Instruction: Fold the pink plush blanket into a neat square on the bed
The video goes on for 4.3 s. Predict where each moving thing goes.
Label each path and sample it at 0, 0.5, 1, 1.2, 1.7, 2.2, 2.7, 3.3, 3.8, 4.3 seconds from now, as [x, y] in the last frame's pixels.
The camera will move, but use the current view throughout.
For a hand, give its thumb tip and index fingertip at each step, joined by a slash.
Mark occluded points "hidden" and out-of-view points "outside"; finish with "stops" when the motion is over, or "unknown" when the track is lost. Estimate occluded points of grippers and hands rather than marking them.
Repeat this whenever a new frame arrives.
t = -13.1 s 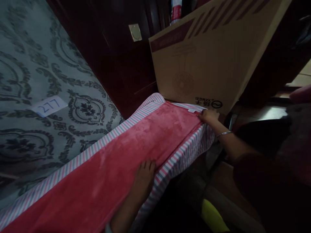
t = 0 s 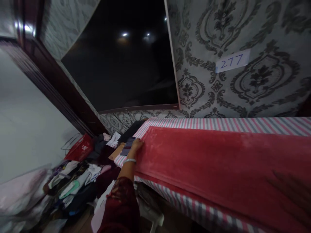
pink plush blanket: [238, 167] [260, 173] outside outside outside outside outside outside outside outside

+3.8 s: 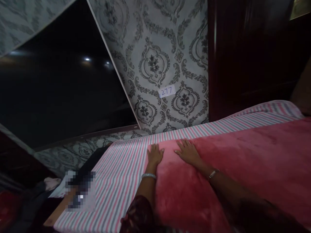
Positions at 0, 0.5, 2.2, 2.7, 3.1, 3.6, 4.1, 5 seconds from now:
pink plush blanket: [224, 175] [224, 175] hidden hidden [213, 152] [209, 162] [211, 168] [216, 167]
left hand: [162, 148]/[158, 143] [161, 149]/[157, 145] [191, 167]/[190, 156] [189, 168]/[189, 158] [188, 168]/[189, 158] [192, 171]/[191, 159] [195, 173]/[193, 161] [221, 129]/[213, 120]

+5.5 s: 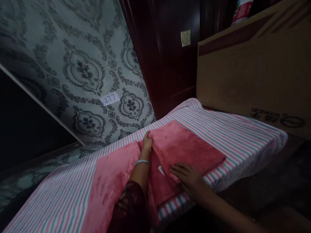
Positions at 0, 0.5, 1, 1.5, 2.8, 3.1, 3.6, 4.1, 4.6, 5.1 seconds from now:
pink plush blanket: [153, 170] [153, 170] [148, 164] [149, 171] stops
left hand: [153, 139]/[149, 132] [152, 138]/[148, 132] [170, 141]/[161, 135] [169, 141]/[160, 135] [186, 159]/[175, 145] [188, 167]/[179, 152] [187, 188]/[183, 169] [185, 198]/[182, 178] [189, 206]/[182, 183] [183, 219]/[183, 190]
right hand: [182, 181]/[168, 172] [173, 186]/[165, 175] [180, 151]/[177, 140] [168, 129]/[167, 123] [184, 142]/[181, 133] [187, 149]/[184, 139] [187, 157]/[183, 145] [184, 154]/[181, 146] [159, 153]/[155, 145] [150, 144]/[149, 137]

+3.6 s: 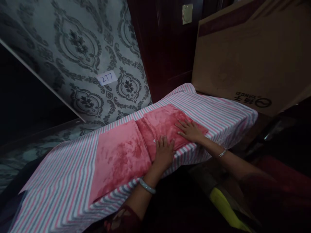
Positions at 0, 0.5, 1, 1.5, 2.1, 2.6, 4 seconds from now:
pink plush blanket: [146, 144] [146, 144] [146, 144] [146, 144] [146, 144] [144, 143] [123, 159]
left hand: [175, 152]/[173, 140] [173, 158]/[171, 146] [175, 163]/[171, 149] [170, 170]/[171, 151] [135, 157]/[131, 147] [135, 155]/[131, 146] [87, 167]/[89, 157]
right hand: [177, 131]/[175, 123] [175, 129]/[173, 124] [154, 130]/[150, 124] [146, 123]/[145, 118] [144, 136]/[144, 127] [176, 118]/[177, 110] [94, 160]/[90, 153]

